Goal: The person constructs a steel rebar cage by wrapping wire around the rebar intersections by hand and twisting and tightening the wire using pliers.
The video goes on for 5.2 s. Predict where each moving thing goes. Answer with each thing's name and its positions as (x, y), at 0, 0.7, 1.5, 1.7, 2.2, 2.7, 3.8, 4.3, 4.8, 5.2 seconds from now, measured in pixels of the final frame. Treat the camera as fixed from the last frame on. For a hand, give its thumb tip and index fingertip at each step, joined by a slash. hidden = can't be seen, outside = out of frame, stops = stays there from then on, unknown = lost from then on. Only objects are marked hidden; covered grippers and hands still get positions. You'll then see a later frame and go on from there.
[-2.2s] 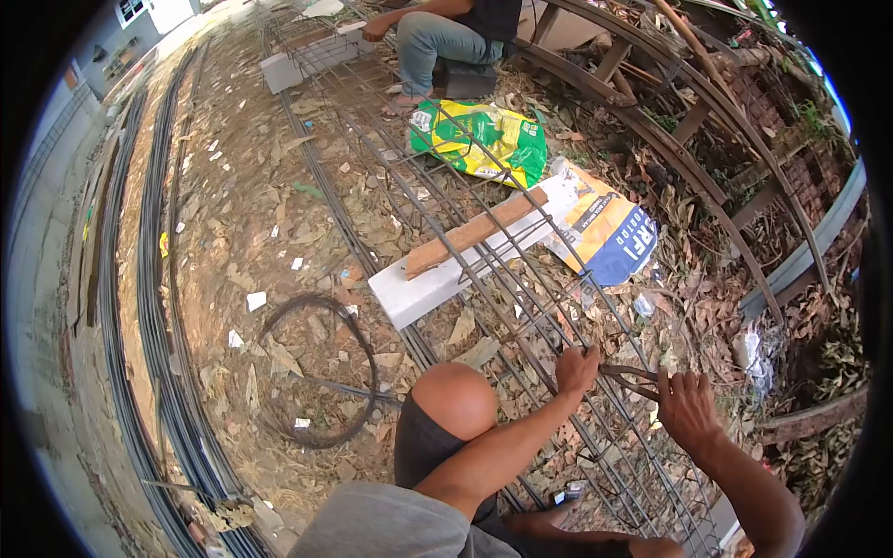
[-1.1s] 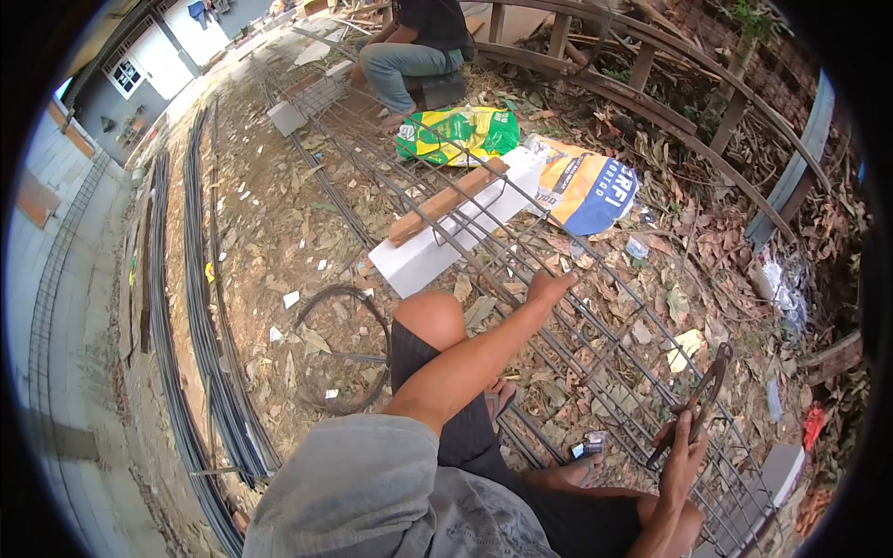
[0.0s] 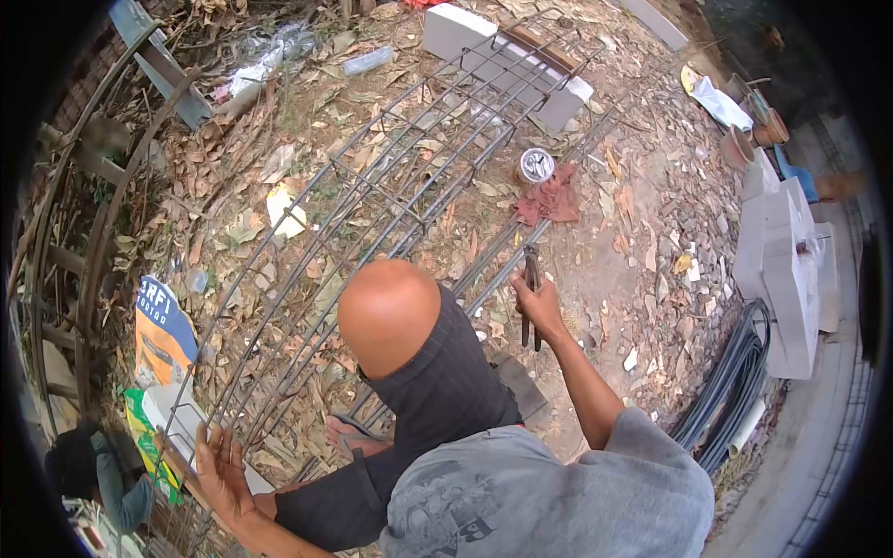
small wooden stool: (518, 388) (469, 409) (431, 423) (462, 433) (443, 442) (511, 507) outside hidden outside outside
left hand: (191, 450)/(194, 432) (387, 488)/(387, 485) (343, 492)/(351, 490) (333, 505)/(345, 505) outside outside unknown
right hand: (514, 276)/(514, 286) (411, 301)/(421, 295) (470, 342)/(481, 332) (484, 358)/(496, 347) (498, 420)/(515, 411) (578, 547)/(594, 531) outside outside outside outside

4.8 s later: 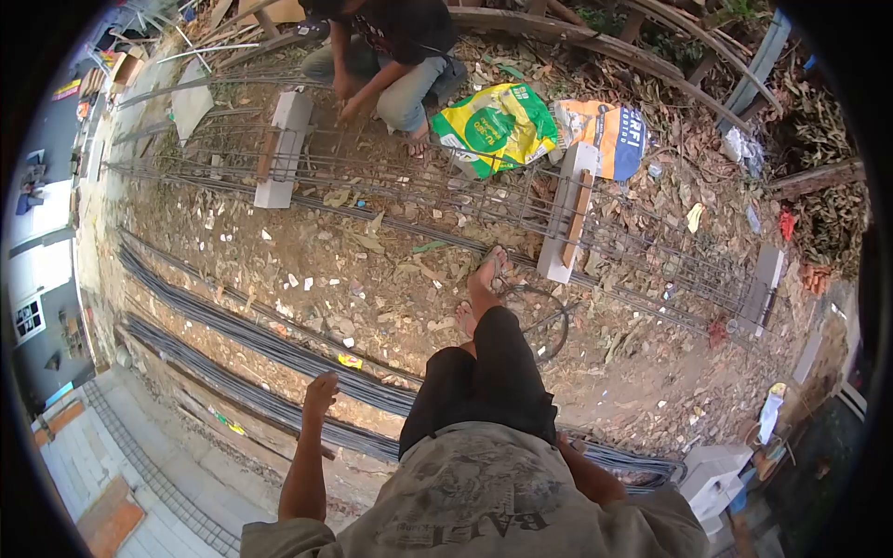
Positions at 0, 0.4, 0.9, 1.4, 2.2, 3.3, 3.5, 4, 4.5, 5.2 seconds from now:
coil of dark tie wire: (532, 324) (532, 324) (532, 324) (532, 324) (532, 324) (532, 323) (535, 325) (559, 313) (550, 276) (549, 290)
small wooden stool: (594, 442) (544, 432) (442, 303) (439, 253) hidden hidden hidden hidden hidden hidden
left hand: (333, 378)/(334, 375) (346, 286)/(343, 285) (446, 151)/(445, 145) (494, 162)/(497, 154) (488, 158)/(497, 152) (449, 174)/(454, 162) (456, 178)/(463, 168) (507, 267)/(523, 258) (507, 250)/(512, 248) (515, 241)/(517, 242)
right hand: (543, 425)/(546, 420) (509, 417)/(512, 416) (476, 269)/(481, 270) (479, 242)/(486, 243) (488, 281)/(494, 282) (547, 291)/(546, 292) (548, 308)/(548, 307) (548, 310)/(558, 306) (532, 267)/(542, 260) (543, 271)/(554, 264)

